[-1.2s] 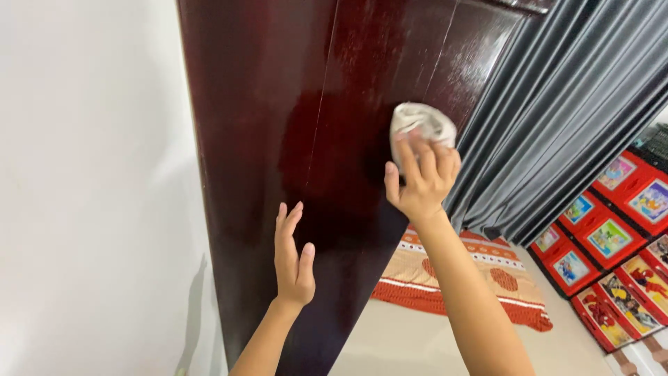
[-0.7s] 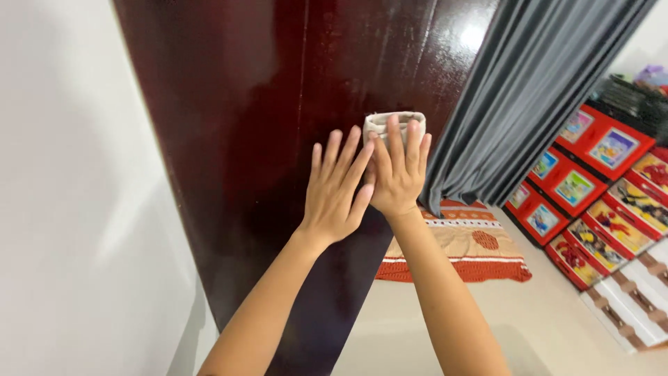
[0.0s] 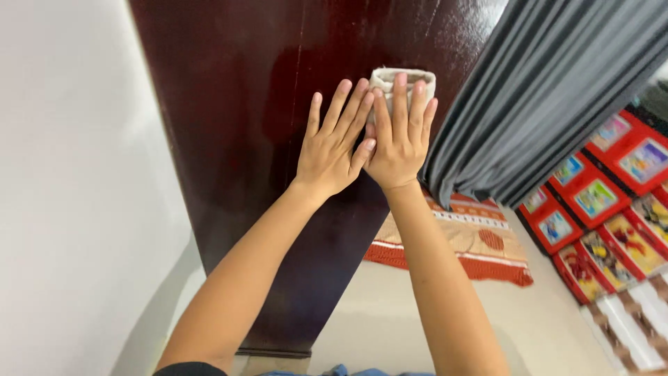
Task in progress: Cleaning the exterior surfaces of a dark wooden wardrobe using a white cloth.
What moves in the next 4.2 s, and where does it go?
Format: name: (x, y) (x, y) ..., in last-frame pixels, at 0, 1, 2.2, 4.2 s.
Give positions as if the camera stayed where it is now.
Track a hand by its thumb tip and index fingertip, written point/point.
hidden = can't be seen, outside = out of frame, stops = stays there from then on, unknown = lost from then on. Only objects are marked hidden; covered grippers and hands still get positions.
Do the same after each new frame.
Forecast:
white cloth: (402, 98) (388, 123) (363, 149) hidden
left hand: (373, 138)/(367, 92) (378, 85)/(373, 27) (280, 161)/(260, 124) (212, 247)/(191, 220)
right hand: (371, 118)/(381, 87) (357, 134)/(367, 104) (356, 173)/(345, 151) unknown

